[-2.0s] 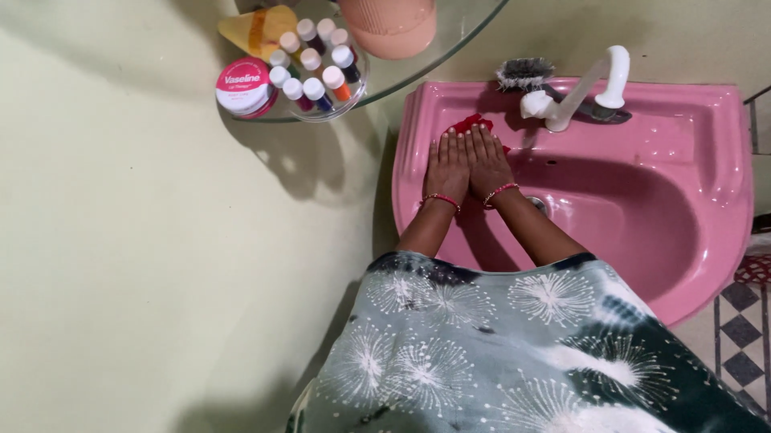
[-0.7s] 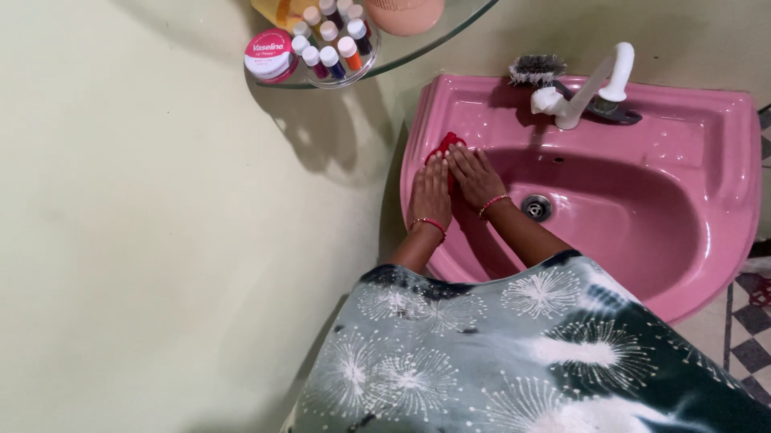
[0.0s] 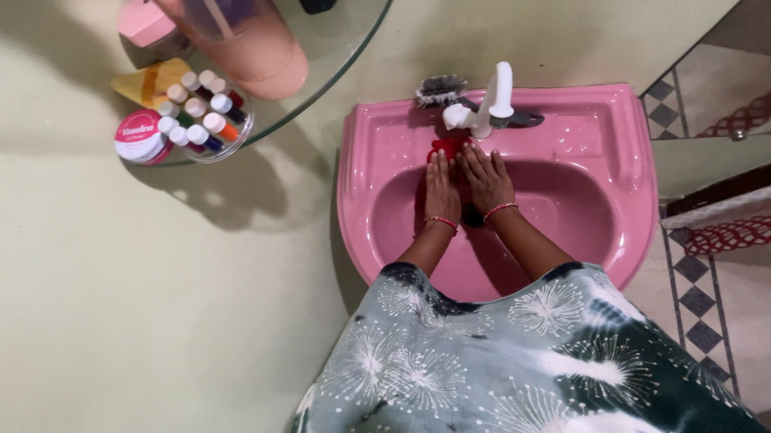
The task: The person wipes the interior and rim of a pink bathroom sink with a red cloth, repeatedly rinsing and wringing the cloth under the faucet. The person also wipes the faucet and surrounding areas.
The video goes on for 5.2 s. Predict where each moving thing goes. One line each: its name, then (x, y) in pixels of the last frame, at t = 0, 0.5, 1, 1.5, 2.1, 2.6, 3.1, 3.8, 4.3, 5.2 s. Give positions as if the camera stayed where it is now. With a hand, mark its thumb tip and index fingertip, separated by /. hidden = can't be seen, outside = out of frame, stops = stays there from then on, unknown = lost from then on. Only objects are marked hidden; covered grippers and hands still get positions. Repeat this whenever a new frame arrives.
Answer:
red cloth: (449, 149) (549, 146) (571, 175) (569, 218) (506, 124) (491, 85) (486, 93) (495, 82) (494, 71) (494, 36)
left hand: (453, 188)/(449, 157) (546, 184)/(552, 153) (580, 223)/(585, 181) (561, 233)/(557, 217) (467, 123)/(472, 108) (498, 93)/(483, 67) (494, 98)/(480, 86) (482, 93)/(481, 79) (481, 88)/(486, 71) (483, 57)/(486, 35)
right hand: (475, 180)/(460, 152) (558, 177)/(562, 147) (586, 204)/(593, 173) (602, 195)/(599, 200) (550, 132)/(541, 113) (497, 97)/(489, 84) (496, 98)/(484, 87) (514, 87)/(514, 71) (513, 96)/(502, 69) (504, 55)/(497, 31)

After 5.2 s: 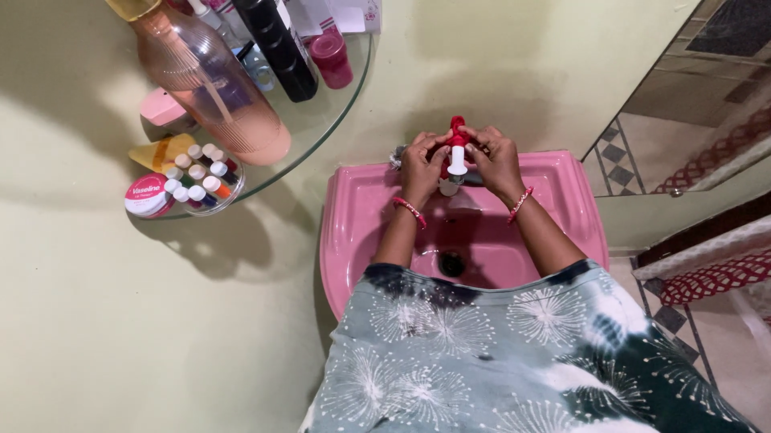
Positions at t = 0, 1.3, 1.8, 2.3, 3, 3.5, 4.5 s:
red cloth: (457, 132) (453, 133) (456, 159) (453, 136) (455, 154) (455, 135) hidden
left hand: (449, 148)/(450, 132) (448, 155)/(450, 133) (442, 171)/(452, 156) (448, 159)/(447, 137) (445, 171)/(449, 152) (445, 155)/(446, 132) (443, 176)/(440, 163)
right hand: (467, 147)/(459, 128) (464, 154)/(457, 131) (474, 174)/(461, 164) (466, 153)/(457, 128) (475, 168)/(457, 151) (462, 150)/(453, 126) (458, 181)/(453, 165)

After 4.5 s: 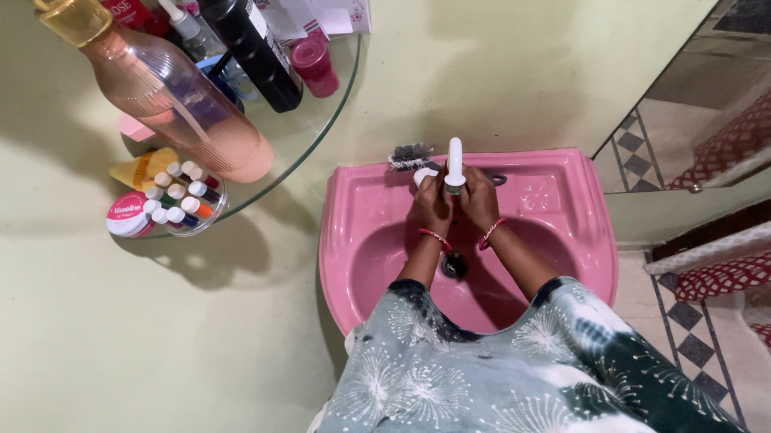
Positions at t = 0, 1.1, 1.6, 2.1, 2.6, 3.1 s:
red cloth: hidden hidden (452, 205) (444, 142) (446, 170) (446, 140)
left hand: (446, 178)/(444, 164) (446, 198)/(442, 175) (443, 188)/(441, 179) (443, 160)/(443, 148) (441, 179)/(444, 170) (446, 164)/(445, 143)
right hand: (462, 184)/(457, 167) (463, 196)/(462, 184) (457, 188)/(454, 182) (464, 155)/(458, 143) (470, 184)/(451, 168) (463, 164)/(455, 144)

